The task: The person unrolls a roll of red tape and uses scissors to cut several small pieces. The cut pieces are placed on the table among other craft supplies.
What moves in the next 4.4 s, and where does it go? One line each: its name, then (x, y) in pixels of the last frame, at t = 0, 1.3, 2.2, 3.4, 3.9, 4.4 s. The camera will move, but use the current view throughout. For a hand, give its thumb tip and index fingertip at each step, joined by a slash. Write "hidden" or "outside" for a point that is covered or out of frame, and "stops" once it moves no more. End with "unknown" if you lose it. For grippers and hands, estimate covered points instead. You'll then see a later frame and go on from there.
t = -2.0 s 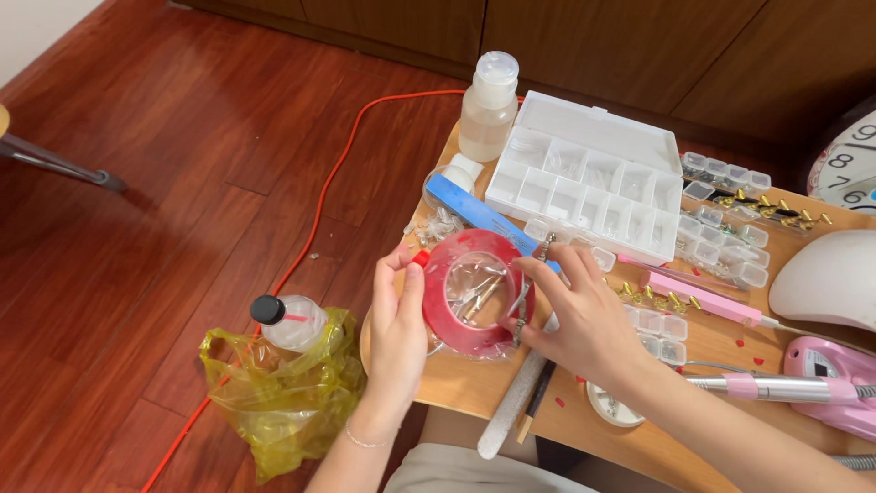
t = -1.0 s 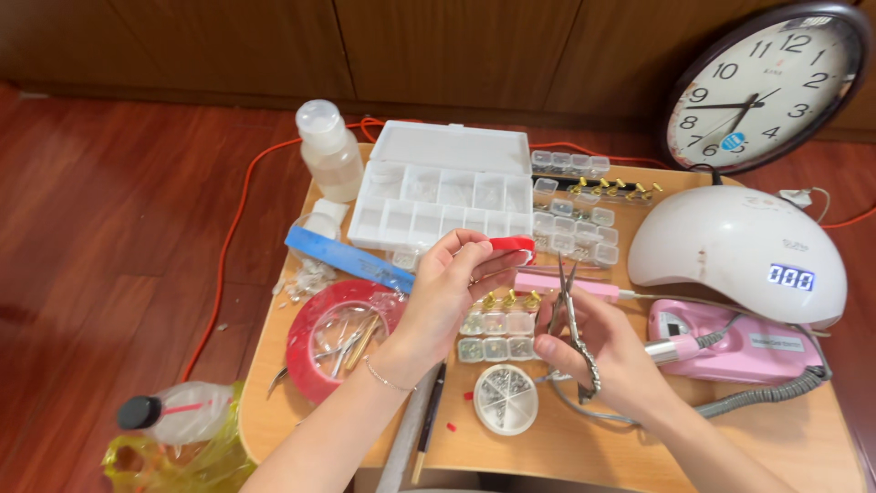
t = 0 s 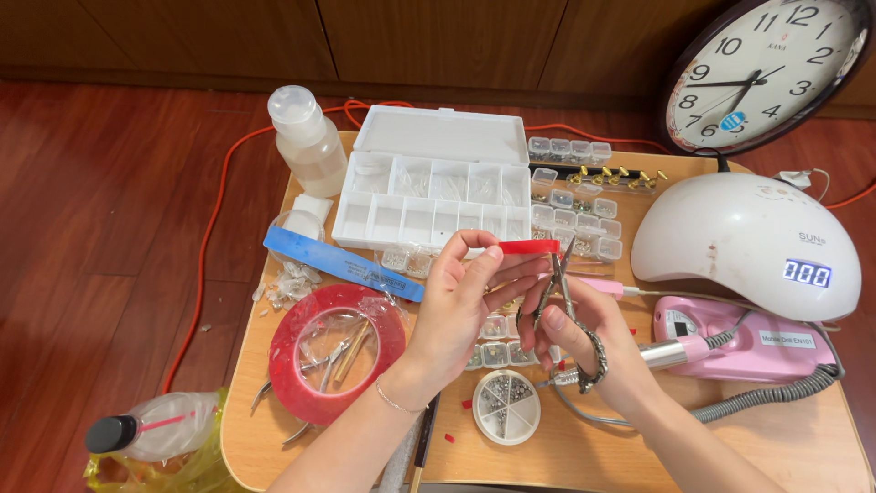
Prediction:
left hand: (497, 248)/(494, 252) (497, 251)/(494, 252) (498, 253)/(497, 252) (482, 237)/(489, 239) (491, 242)/(495, 245) (500, 243)/(501, 249)
right hand: (546, 311)/(529, 320) (534, 306)/(541, 324) (530, 314)/(534, 302) (588, 303)/(538, 318) (564, 310)/(539, 317) (540, 311)/(534, 298)

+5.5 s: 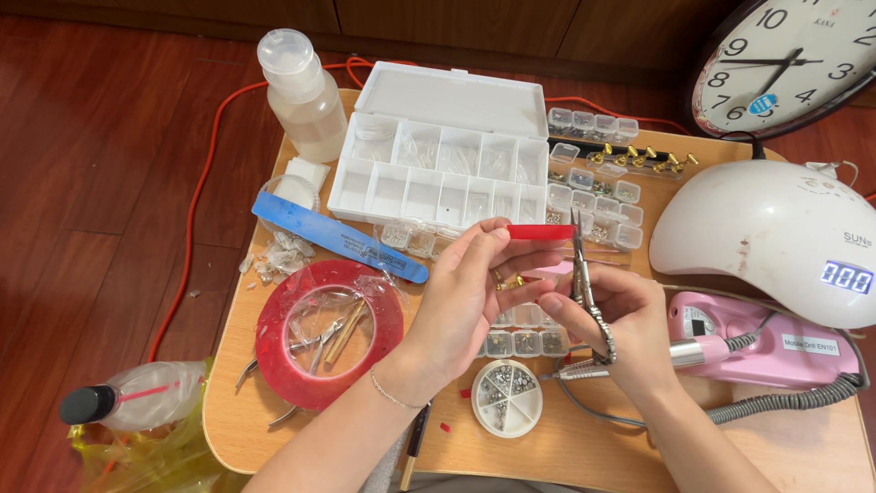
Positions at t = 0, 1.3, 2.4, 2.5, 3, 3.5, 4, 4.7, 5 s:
small ornate metal scissors: (580, 277) (652, 261) (544, 296) (530, 300) (529, 294) (492, 267) (512, 309) (455, 311) (438, 331)
strip of red tape: (539, 231) (484, 197) (452, 217) (451, 208) (491, 216) (428, 165) (502, 201) (393, 196) (393, 216)
left hand: (507, 228)/(522, 227) (453, 200)/(473, 185) (434, 247)/(469, 205) (431, 242)/(497, 246) (476, 242)/(526, 263) (416, 195)/(463, 238) (478, 220)/(514, 269) (390, 226)/(488, 285) (392, 231)/(472, 313)
right hand: (540, 300)/(552, 302) (606, 276)/(623, 303) (566, 318)/(558, 271) (536, 322)/(549, 288) (550, 322)/(566, 317) (536, 306)/(530, 272) (543, 275)/(531, 267) (563, 238)/(561, 236) (493, 272)/(485, 264)

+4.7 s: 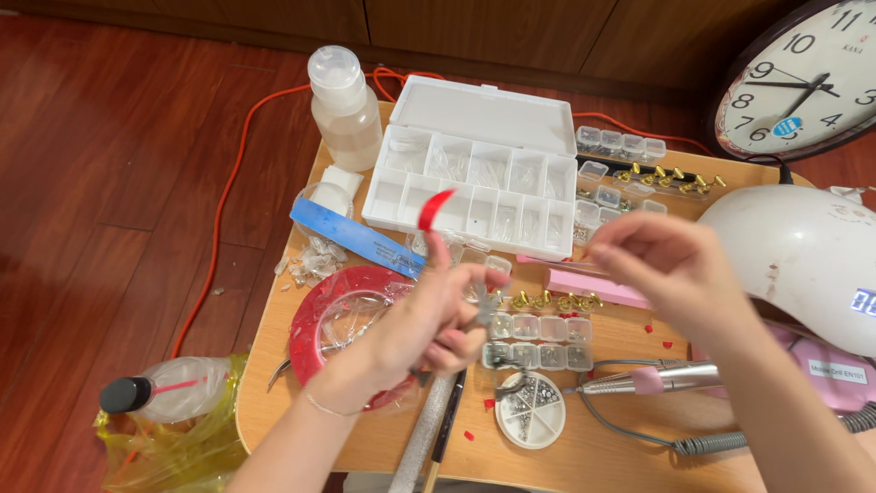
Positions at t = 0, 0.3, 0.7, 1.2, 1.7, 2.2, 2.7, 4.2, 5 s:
small ornate metal scissors: (489, 322) (469, 341) (474, 337) (472, 334) (473, 334) (475, 332) (477, 332) (569, 253) (612, 233)
strip of red tape: (433, 208) (429, 227) (439, 227) (438, 228) (438, 228) (434, 227) (438, 228) (489, 154) (505, 201)
left hand: (433, 238)/(518, 298) (429, 242)/(500, 324) (435, 241)/(500, 300) (438, 241)/(502, 324) (437, 241)/(507, 315) (437, 241)/(495, 322) (440, 239)/(494, 323) (484, 174)/(534, 173) (484, 205)/(500, 185)
right hand: (593, 255)/(591, 252) (522, 285)/(514, 277) (507, 288)/(503, 281) (508, 287)/(504, 279) (512, 297)/(503, 290) (506, 302)/(503, 299) (521, 292)/(508, 289) (593, 251)/(555, 284) (627, 239)/(620, 229)

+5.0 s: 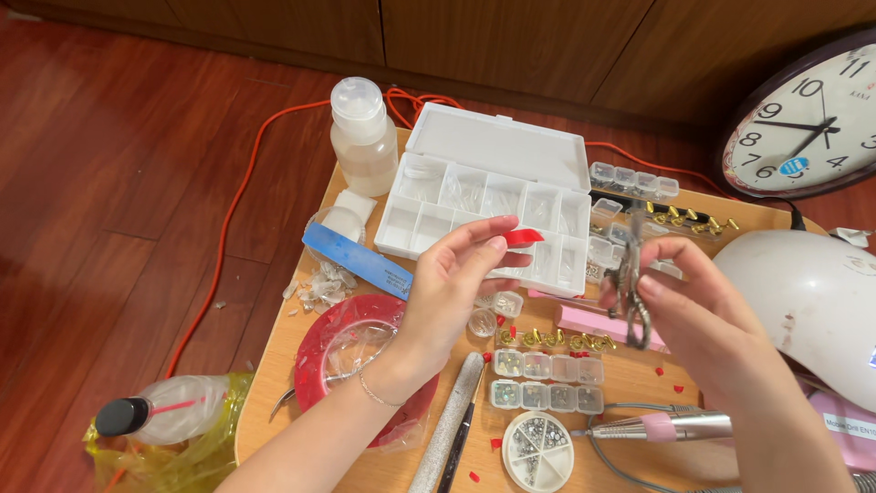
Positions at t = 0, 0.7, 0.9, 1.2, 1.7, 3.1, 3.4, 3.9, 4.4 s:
small ornate metal scissors: (631, 277) (641, 262) (627, 263) (623, 264) (636, 260) (570, 316) (572, 309) stops
strip of red tape: (523, 238) (536, 268) (547, 278) (544, 284) (549, 287) (534, 257) (539, 265) stops
left hand: (503, 242)/(519, 221) (509, 267)/(539, 242) (521, 275)/(552, 253) (517, 284)/(558, 253) (517, 284)/(557, 254) (507, 259)/(527, 223) (511, 262)/(533, 230) stops
right hand: (647, 284)/(639, 273) (600, 280)/(592, 272) (586, 281)/(579, 277) (580, 284)/(578, 280) (599, 281)/(589, 273) (545, 339)/(542, 339) (544, 334)/(549, 340) stops

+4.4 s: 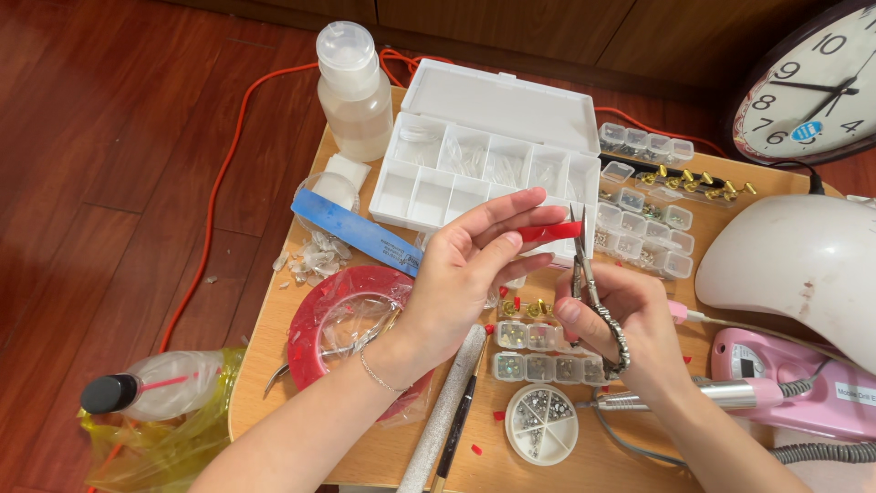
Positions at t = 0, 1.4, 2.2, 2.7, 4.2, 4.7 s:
left hand: (523, 234)/(545, 196) (515, 239)/(544, 188) (514, 236)/(542, 183) (512, 235)/(541, 183) (509, 236)/(539, 181) (520, 228)/(550, 214)
right hand: (557, 303)/(559, 308) (546, 303)/(560, 320) (540, 299)/(559, 317) (539, 298)/(557, 312) (535, 300)/(559, 313) (536, 289)/(551, 295)

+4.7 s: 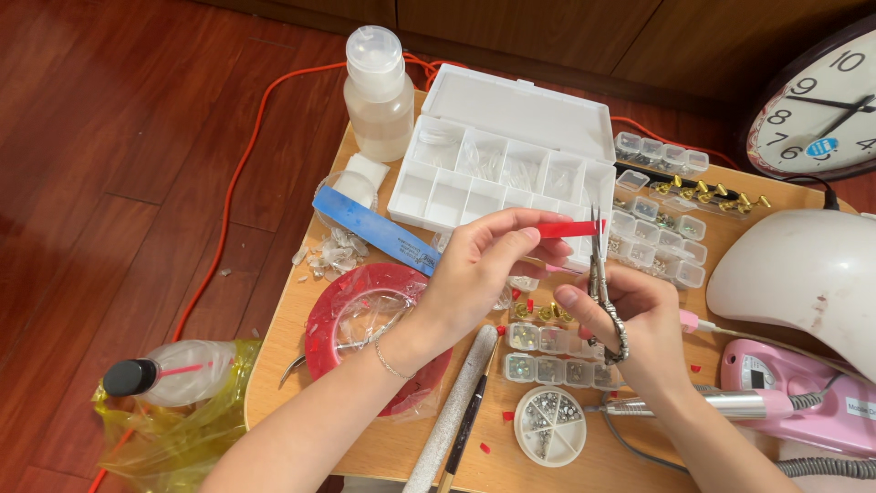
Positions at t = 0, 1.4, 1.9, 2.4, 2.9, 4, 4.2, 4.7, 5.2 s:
small ornate metal scissors: (600, 278) (824, 233) (615, 276) (572, 250) (604, 276) (461, 316) (367, 324) (384, 338) (336, 339)
strip of red tape: (568, 229) (456, 185) (593, 324) (569, 300) (566, 308) (417, 233) (316, 238) (444, 371) (518, 221)
tiny piece of red tape: hidden hidden (590, 240) (567, 214) (591, 240) (653, 237) (598, 261) (578, 281) (581, 287)
left hand: (537, 233)/(566, 220) (447, 174)/(487, 190) (586, 291)/(617, 321) (571, 283)/(609, 302) (566, 297)/(590, 327) (426, 243)/(417, 313) (338, 249)/(331, 321) (425, 343)/(371, 342) (504, 204)/(503, 274)
right hand: (549, 294)/(564, 300) (772, 220)/(794, 275) (595, 305)/(616, 272) (554, 345)/(559, 272) (618, 268)/(619, 240) (659, 244)/(661, 242) (604, 272)/(605, 266) (583, 288)/(579, 286) (586, 295)/(586, 296)

